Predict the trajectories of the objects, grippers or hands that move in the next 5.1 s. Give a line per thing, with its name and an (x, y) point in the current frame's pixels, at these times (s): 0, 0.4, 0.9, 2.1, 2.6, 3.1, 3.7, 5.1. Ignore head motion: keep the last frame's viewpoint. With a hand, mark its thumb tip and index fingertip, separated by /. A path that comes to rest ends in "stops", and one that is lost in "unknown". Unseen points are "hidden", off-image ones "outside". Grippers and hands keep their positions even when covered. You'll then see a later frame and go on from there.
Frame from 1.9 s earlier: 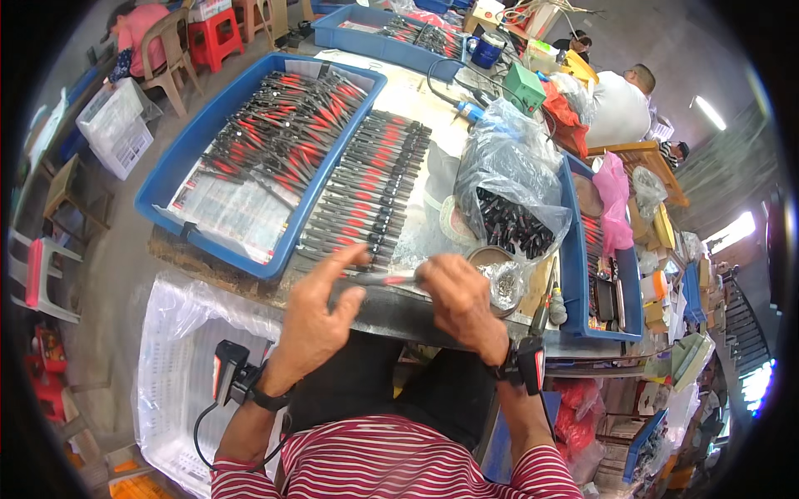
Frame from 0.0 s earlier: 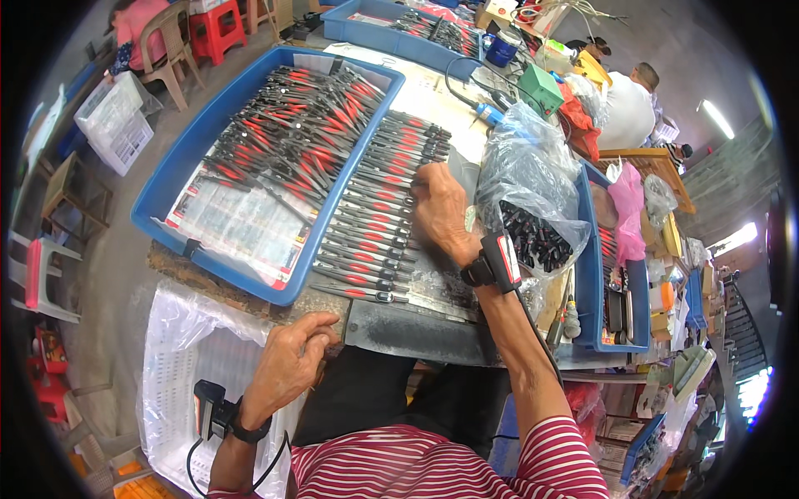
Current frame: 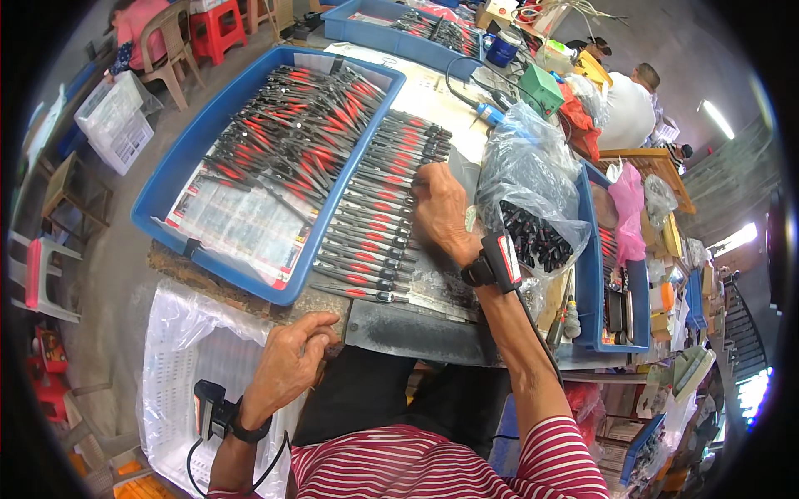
left hand: (322, 339)/(333, 319) (319, 341)/(329, 320) (319, 341)/(330, 321) (288, 316)/(302, 294) (262, 272)/(278, 251) (247, 216)/(264, 205) (288, 214)/(303, 194) (303, 235)/(318, 218)
right hand: (422, 186)/(424, 177) (424, 189)/(426, 176) (423, 185)/(425, 175) (436, 191)/(441, 188) (437, 187)/(439, 186) (440, 191)/(447, 189) (499, 289)/(503, 283) (604, 332)/(600, 330)

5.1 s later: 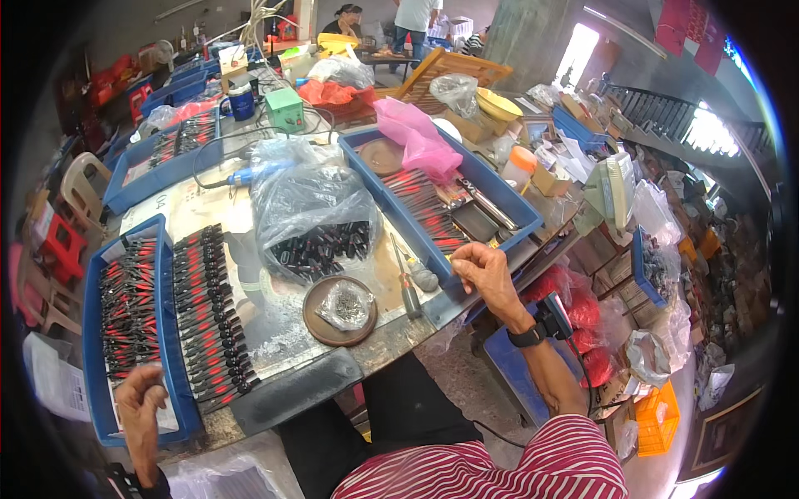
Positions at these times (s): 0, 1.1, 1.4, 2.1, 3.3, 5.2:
grey metal compass leg: hidden (316, 426) (327, 428) (322, 430) hidden (340, 426)
grey compass leg with red insert: hidden hidden (441, 239) (441, 237) (355, 438) (350, 432)
left hand: (161, 390)/(161, 373) (319, 431)/(319, 425) (333, 431)/(335, 426) (328, 433)/(334, 425) (316, 441)/(320, 435) (336, 417)/(335, 412)
right hand: (454, 260)/(452, 261) (454, 238)/(453, 236) (450, 235)/(453, 234) (446, 236)/(445, 231) (368, 444)/(341, 440) (350, 430)/(339, 398)

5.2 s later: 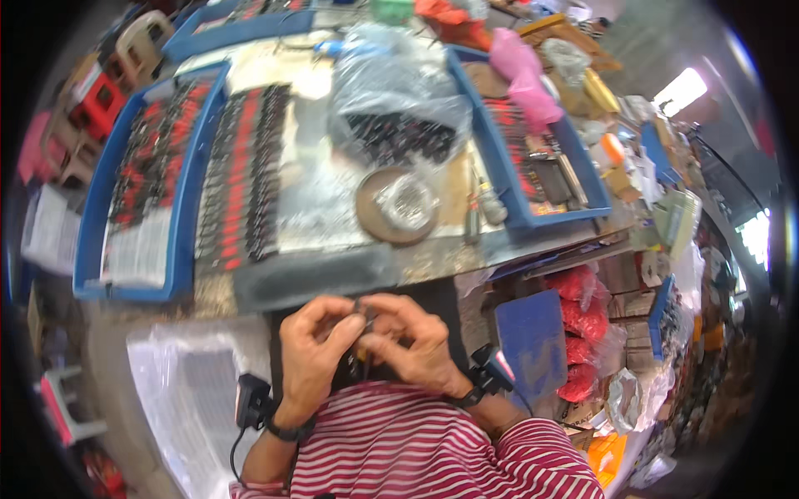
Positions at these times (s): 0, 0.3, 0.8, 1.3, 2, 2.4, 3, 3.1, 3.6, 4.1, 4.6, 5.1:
grey metal compass leg: (356, 332) (358, 332) (356, 332) (356, 333) (358, 354) (373, 360) (396, 353) (396, 353) (385, 321) (367, 309) (352, 312) (332, 319)
grey compass leg with red insert: (362, 343) (365, 339) (364, 339) (362, 341) (363, 358) (377, 362) (400, 354) (400, 354) (388, 321) (370, 310) (356, 313) (336, 321)
left hand: (356, 320)/(355, 314) (360, 313)/(361, 309) (356, 310)/(358, 310) (356, 311)/(358, 311) (364, 323)/(362, 330) (380, 334)/(381, 341) (401, 340)/(401, 348) (401, 340)/(402, 347) (396, 326)/(393, 323) (380, 309)/(375, 302) (362, 316)/(357, 307) (344, 321)/(342, 314)
right hand: (362, 341)/(365, 299) (363, 335)/(365, 292) (361, 331)/(361, 288) (361, 331)/(360, 287) (373, 315)/(358, 305) (391, 315)/(377, 313) (412, 306)/(394, 306) (411, 305)/(395, 305) (394, 312)/(388, 310) (399, 270)/(392, 267) (398, 147)/(404, 140) (411, 152)/(417, 139)

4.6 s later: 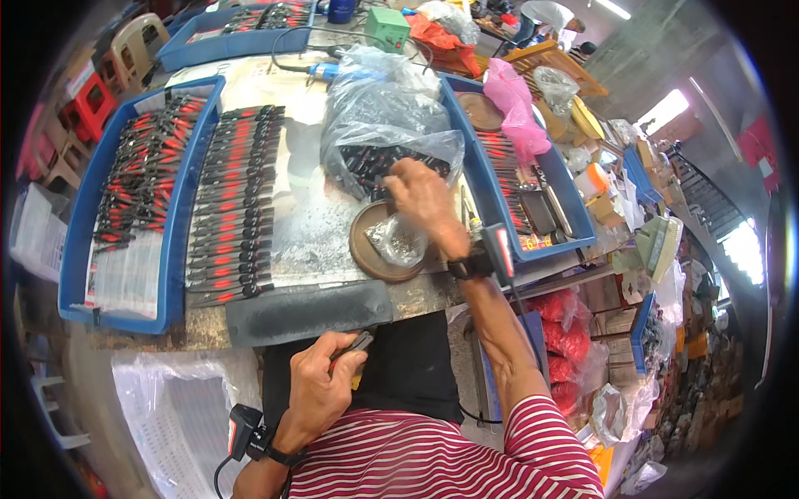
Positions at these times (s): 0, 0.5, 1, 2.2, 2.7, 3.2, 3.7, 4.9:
grey metal compass leg: (350, 348) (329, 354) (329, 351) (344, 346) (353, 347) (359, 347) stops
grey compass leg with red insert: (353, 349) (333, 356) (333, 352) (347, 348) (355, 349) (361, 349) stops
black plastic compass cap: hidden hidden (406, 196) (372, 329) (375, 330) (382, 331) stops
left hand: (359, 353)/(354, 343) (341, 357)/(338, 349) (339, 355)/(336, 350) (350, 353)/(345, 346) (360, 353)/(354, 347) stops
right hand: (391, 179)/(397, 173) (403, 184)/(410, 171) (401, 207)/(405, 205) (385, 313)/(373, 317) (388, 316)/(376, 319) (393, 315)/(383, 322) (398, 317)/(389, 324) (399, 315)/(390, 324)

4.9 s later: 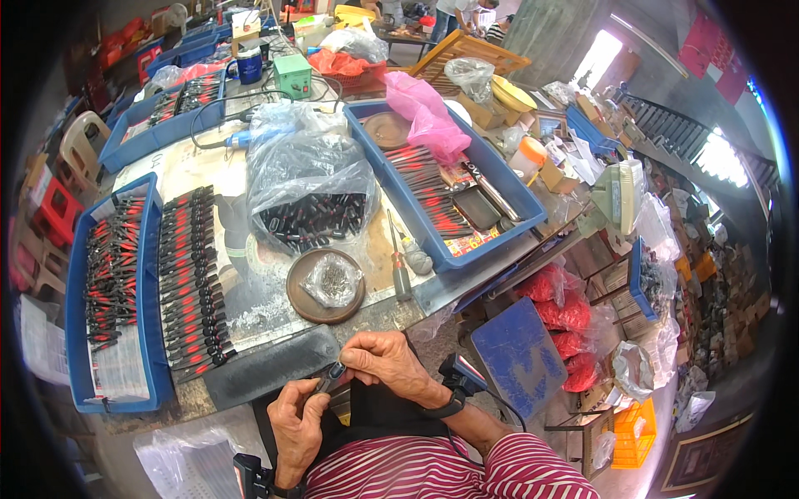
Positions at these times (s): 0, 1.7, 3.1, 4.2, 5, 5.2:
grey metal compass leg: (320, 387) (321, 391) (322, 432) hidden hidden hidden
grey compass leg with red insert: (323, 388) (324, 391) (325, 432) hidden hidden hidden
black plastic compass cap: (337, 371) (344, 368) (337, 423) (364, 456) (344, 417) (328, 388)
left hand: (325, 394)/(318, 388) (328, 396)/(321, 387) (331, 434)/(325, 425) (362, 466)/(356, 457) (340, 429)/(331, 420) (322, 403)/(312, 390)
right hand: (343, 353)/(340, 362) (351, 352)/(352, 365) (347, 420)/(339, 416) (370, 457)/(376, 455) (351, 423)/(343, 411) (352, 391)/(344, 374)

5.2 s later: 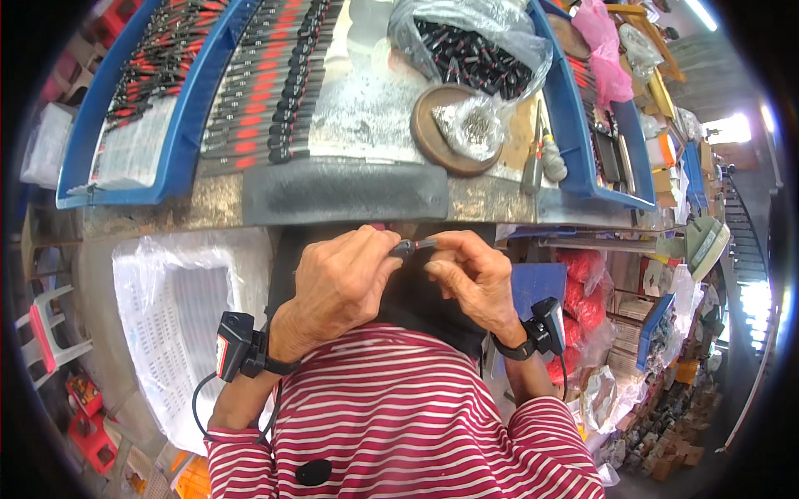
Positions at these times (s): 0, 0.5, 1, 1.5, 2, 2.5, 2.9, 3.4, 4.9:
grey metal compass leg: hidden hidden (381, 210) (392, 208) (393, 193) (384, 195) (383, 201) hidden hidden
grey compass leg with red insert: hidden hidden (378, 216) (393, 211) (395, 195) (386, 197) (384, 203) hidden hidden
black plastic compass cap: (407, 247) (406, 182) (414, 194) (417, 194) (412, 176) (404, 176) (406, 180) (409, 187) (411, 211)
small silver screw: hidden hidden hidden hidden (472, 139) (435, 163) (416, 181) (417, 186) (416, 206)
left hand: (392, 263)/(393, 243) (392, 198)/(396, 179) (402, 213)/(397, 195) (403, 211)/(401, 197) (404, 191)/(400, 179) (395, 194)/(390, 181) (393, 199)/(387, 186) (399, 201)/(395, 187) (404, 221)/(405, 208)
right hand: (429, 264)/(429, 240) (486, 156)/(483, 152) (472, 141)/(475, 142) (481, 136)/(480, 134) (487, 140)/(481, 137) (444, 168)/(442, 166) (425, 184)/(423, 177) (426, 183)/(429, 177) (430, 190)/(417, 195)

